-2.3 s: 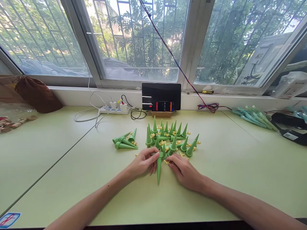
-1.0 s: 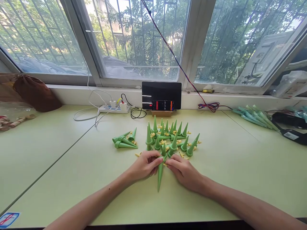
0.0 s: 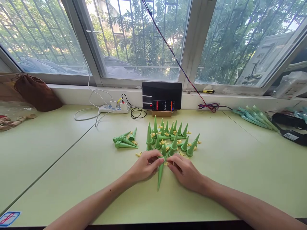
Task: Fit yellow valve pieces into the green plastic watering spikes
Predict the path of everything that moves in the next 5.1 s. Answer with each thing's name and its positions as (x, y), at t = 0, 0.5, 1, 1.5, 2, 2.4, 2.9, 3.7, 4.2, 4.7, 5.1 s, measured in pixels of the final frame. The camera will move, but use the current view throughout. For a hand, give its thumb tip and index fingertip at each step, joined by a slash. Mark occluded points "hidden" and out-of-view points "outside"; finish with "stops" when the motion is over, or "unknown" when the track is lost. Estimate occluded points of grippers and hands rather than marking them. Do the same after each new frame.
green plastic watering spike: (161, 171) (162, 171) (163, 173) (163, 174) (162, 172) (163, 173) (163, 174) (162, 168) (162, 174) (163, 176) (164, 176)
left hand: (165, 158)/(161, 164) (166, 166)/(163, 161) (167, 167)/(164, 164) (167, 169)/(163, 167) (166, 163)/(163, 164) (166, 165)/(162, 166) (166, 167)/(163, 165) (165, 159)/(162, 164) (166, 163)/(162, 167) (168, 168)/(164, 165) (168, 168)/(164, 168)
right hand: (170, 164)/(167, 165) (170, 164)/(166, 162) (170, 165)/(167, 167) (170, 165)/(168, 170) (169, 164)/(167, 167) (170, 165)/(171, 171) (171, 165)/(177, 174) (171, 163)/(168, 164) (170, 165)/(170, 170) (170, 167)/(173, 175) (171, 166)/(177, 176)

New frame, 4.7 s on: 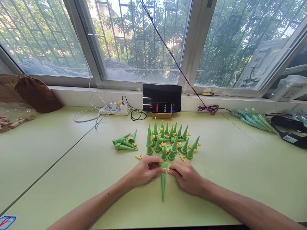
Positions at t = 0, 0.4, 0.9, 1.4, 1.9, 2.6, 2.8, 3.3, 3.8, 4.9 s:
green plastic watering spike: (163, 179) (164, 179) (163, 173) (163, 176) (163, 177) (162, 171) (162, 172) (163, 176) stops
yellow T-shaped valve body: (170, 170) (170, 170) (168, 164) (169, 167) (170, 168) (168, 163) (168, 164) (169, 168) stops
left hand: (168, 171)/(164, 168) (168, 171)/(164, 170) (165, 163)/(163, 167) (167, 165)/(162, 169) (168, 167)/(163, 168) (165, 160)/(162, 165) (165, 160)/(162, 166) (166, 164)/(163, 169) stops
right hand: (170, 169)/(173, 177) (171, 169)/(177, 179) (170, 166)/(169, 167) (171, 167)/(171, 173) (172, 167)/(174, 176) (172, 165)/(167, 164) (172, 166)/(167, 165) (172, 168)/(171, 173) stops

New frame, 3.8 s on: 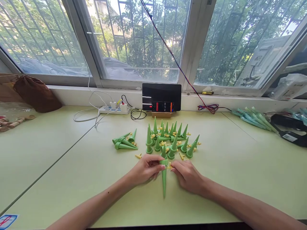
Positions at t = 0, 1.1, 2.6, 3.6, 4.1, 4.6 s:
left hand: (166, 167)/(165, 168) (167, 165)/(164, 168) (166, 164)/(163, 165) (160, 164)/(161, 161) (154, 151)/(154, 154) (153, 158)/(154, 157)
right hand: (173, 167)/(173, 174) (172, 166)/(171, 173) (171, 164)/(175, 174) (181, 150)/(185, 161) (180, 152)/(184, 163) (178, 153)/(184, 164)

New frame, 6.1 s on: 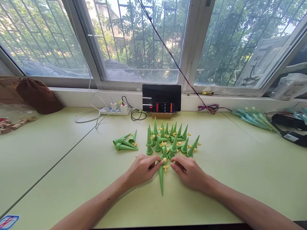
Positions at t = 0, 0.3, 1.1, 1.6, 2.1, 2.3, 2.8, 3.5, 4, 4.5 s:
small yellow valve screw: (165, 160) (166, 164) (169, 167) (171, 161) (172, 162) (172, 163) stops
left hand: (161, 162)/(160, 165) (163, 165)/(162, 169) (165, 167)/(164, 170) (162, 163)/(161, 161) (162, 164)/(161, 162) (161, 160)/(160, 160) (161, 161)/(159, 161) (162, 163)/(160, 162) (163, 162)/(162, 163) (165, 163)/(163, 159)

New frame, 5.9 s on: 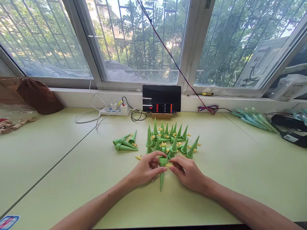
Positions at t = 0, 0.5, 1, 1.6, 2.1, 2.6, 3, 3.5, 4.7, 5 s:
right hand: (171, 166)/(169, 165) (171, 165)/(170, 167) (171, 163)/(171, 171) (171, 166)/(172, 170) (172, 164)/(178, 174) (170, 169)/(172, 171) stops

